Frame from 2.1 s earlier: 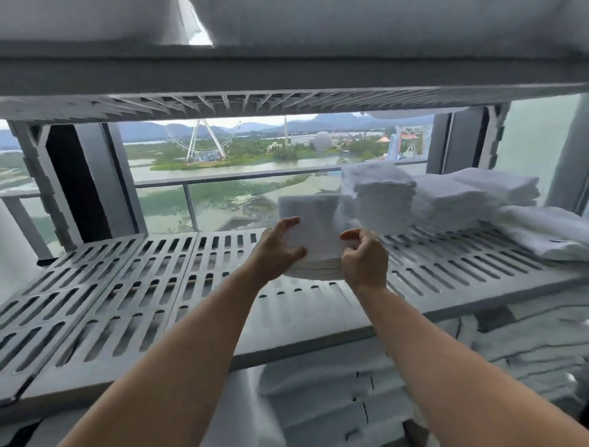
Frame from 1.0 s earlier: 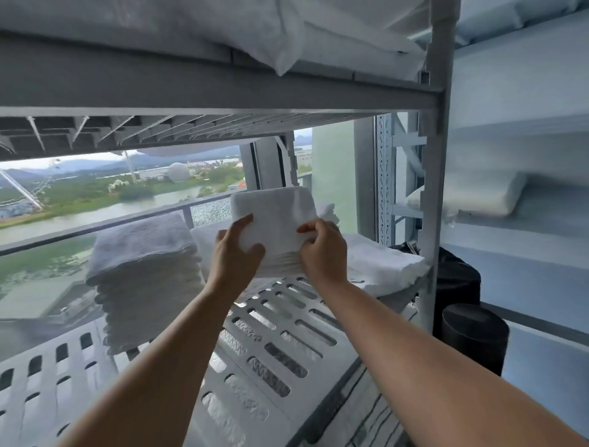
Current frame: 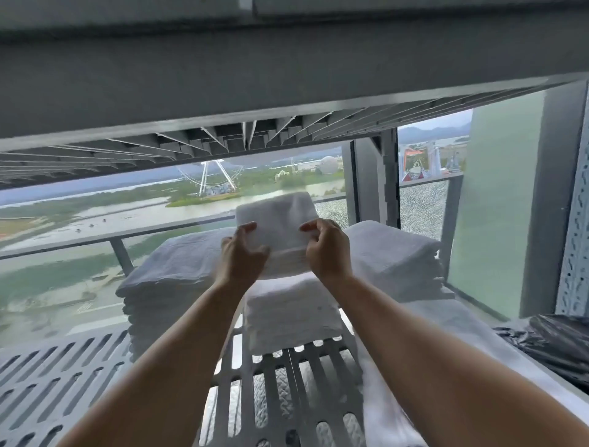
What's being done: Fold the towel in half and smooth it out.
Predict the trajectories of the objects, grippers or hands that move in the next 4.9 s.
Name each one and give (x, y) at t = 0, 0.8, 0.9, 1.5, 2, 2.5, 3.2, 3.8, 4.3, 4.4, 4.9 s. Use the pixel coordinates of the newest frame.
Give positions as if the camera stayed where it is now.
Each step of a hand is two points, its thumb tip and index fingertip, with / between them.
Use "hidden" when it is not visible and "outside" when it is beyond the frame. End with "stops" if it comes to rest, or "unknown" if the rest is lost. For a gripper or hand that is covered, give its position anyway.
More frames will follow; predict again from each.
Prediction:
small stack of folded white washcloths: (278, 232) (279, 244) (279, 245) (283, 239) stops
white hand towel: (451, 346) (451, 346) (451, 346) (451, 346) (464, 379) (445, 391) outside outside outside outside outside
left hand: (264, 249)/(255, 224) (267, 261)/(258, 248) (271, 268)/(260, 252) (289, 326)/(284, 316) (366, 382)/(349, 417) (378, 393)/(384, 414) outside outside outside outside outside
right hand: (320, 243)/(303, 230) (312, 255)/(310, 244) (315, 258)/(312, 243) (339, 314)/(337, 291) (404, 378)/(431, 348) (438, 347)/(437, 352) outside outside (44, 360)/(51, 356) (48, 346)/(57, 342) (1, 363)/(15, 364)

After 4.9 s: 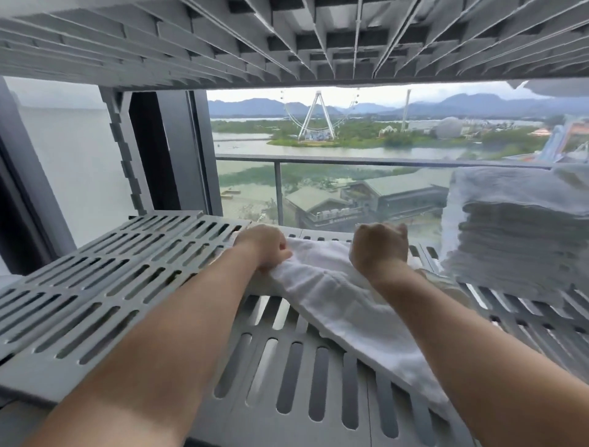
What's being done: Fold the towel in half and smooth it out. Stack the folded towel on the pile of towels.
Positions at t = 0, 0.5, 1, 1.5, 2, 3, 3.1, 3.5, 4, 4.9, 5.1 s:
white hand towel: (341, 290) (330, 300) (329, 309) (336, 328) (329, 325) (313, 307) (314, 309) (323, 313) (321, 327) (319, 298) (318, 299)
left hand: (290, 254)/(282, 258) (280, 297)/(262, 284) (315, 310)/(297, 306) (306, 330)/(274, 305) (276, 304)/(268, 296) (287, 255)/(277, 237) (291, 253)/(277, 237) (309, 277)/(299, 254) (303, 273)/(293, 254) (306, 248)/(295, 220) (306, 248)/(290, 229)
right hand: (363, 238)/(363, 243) (344, 275)/(348, 280) (354, 327)/(352, 306) (387, 356)/(376, 338) (396, 311)/(387, 304) (330, 267)/(352, 242) (331, 266)/(353, 243) (341, 281)/(361, 262) (348, 269)/(362, 268) (368, 243)/(356, 227) (365, 240)/(358, 235)

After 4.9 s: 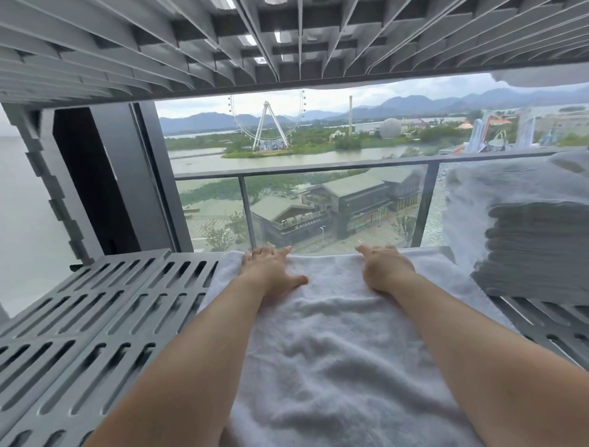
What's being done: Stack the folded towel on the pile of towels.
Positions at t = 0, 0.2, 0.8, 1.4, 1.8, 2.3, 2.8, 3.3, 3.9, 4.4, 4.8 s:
white hand towel: (331, 336) (331, 338) (340, 351) (364, 419) (364, 430) (367, 430) (365, 432) outside outside outside outside
left hand: (307, 278)/(286, 245) (308, 280)/(283, 256) (279, 257)/(278, 261) (266, 332)/(258, 334) (259, 368)/(269, 367) (255, 376)/(270, 363) (247, 383)/(266, 379) (277, 417)/(272, 400) outside outside outside
right hand: (378, 262)/(358, 244) (372, 259)/(362, 254) (388, 256)/(385, 259) (439, 346)/(433, 342) (464, 375)/(443, 371) (483, 377)/(455, 370) (500, 385)/(470, 379) outside outside outside outside

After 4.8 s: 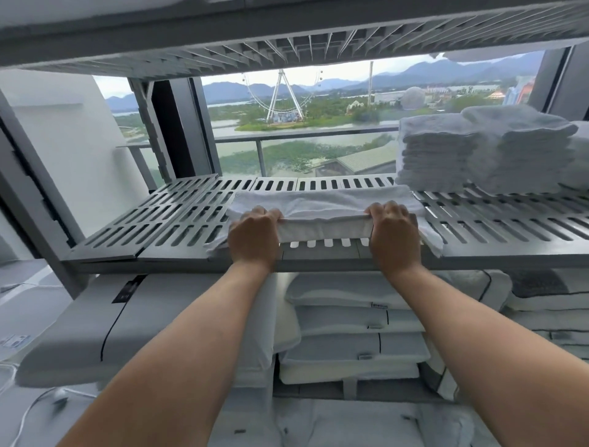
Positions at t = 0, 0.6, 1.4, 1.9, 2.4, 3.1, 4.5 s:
white hand towel: (324, 217) (320, 199) (322, 208) (322, 210) (321, 209) stops
left hand: (261, 221)/(276, 214) (278, 171)/(287, 170) (301, 185)/(308, 182) (316, 190)/(313, 191) (316, 190)/(315, 190) (374, 197)/(368, 196) (379, 201)/(380, 184)
right hand: (383, 219)/(375, 212) (366, 174)/(359, 172) (335, 187)/(340, 185) (334, 190)/(335, 192) (336, 192)/(335, 197) (398, 195)/(420, 198) (401, 177)/(410, 175)

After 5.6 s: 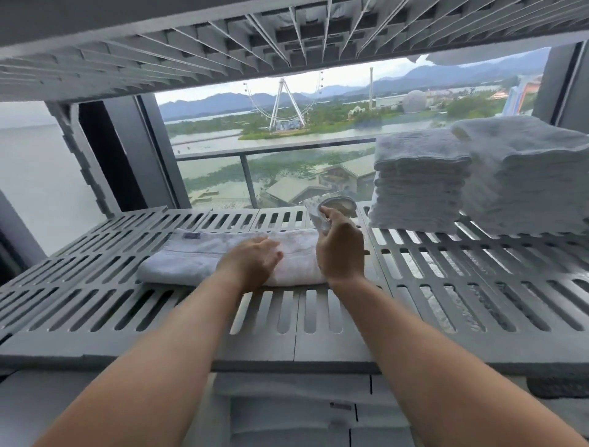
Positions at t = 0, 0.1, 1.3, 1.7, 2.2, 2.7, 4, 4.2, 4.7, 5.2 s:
white hand towel: (281, 258) (273, 257) (209, 246) (206, 249) (214, 253) (213, 254) (204, 255) (207, 256) (221, 254) (229, 251)
left hand: (279, 250)/(278, 240) (258, 251)/(257, 240) (148, 210)/(178, 216) (174, 224)/(181, 218) (178, 246)/(190, 227) (174, 247)/(191, 230) (192, 234)/(208, 230) (206, 238)/(200, 226) (200, 235)/(205, 226) (220, 238)/(222, 220)
right hand: (333, 222)/(327, 205) (320, 219)/(315, 203) (164, 236)/(168, 226) (203, 229)/(201, 223) (183, 243)/(205, 225) (183, 251)/(196, 233) (202, 241)/(214, 255) (220, 227)/(227, 226) (225, 238)/(241, 238) (245, 234)/(250, 216)

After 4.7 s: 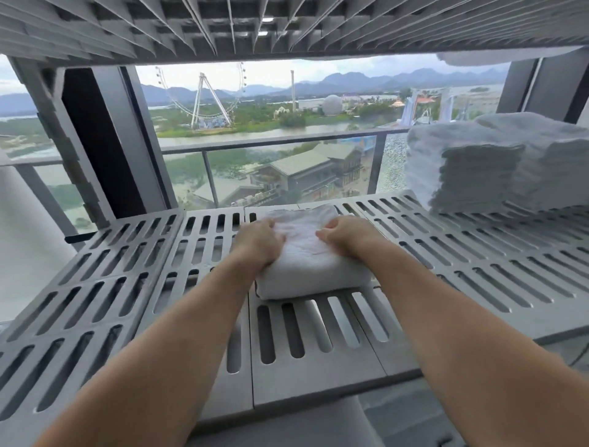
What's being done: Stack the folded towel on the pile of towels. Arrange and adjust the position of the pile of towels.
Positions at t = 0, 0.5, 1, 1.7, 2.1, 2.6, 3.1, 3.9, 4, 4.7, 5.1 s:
white hand towel: (306, 253) (327, 249) (503, 230) outside outside outside outside outside outside outside outside
left hand: (281, 234)/(274, 224) (320, 234)/(305, 215) (498, 216)/(469, 197) outside outside outside outside outside outside outside outside
right hand: (317, 234)/(324, 233) (351, 227)/(347, 207) (529, 216)/(523, 192) outside outside outside outside outside outside outside outside

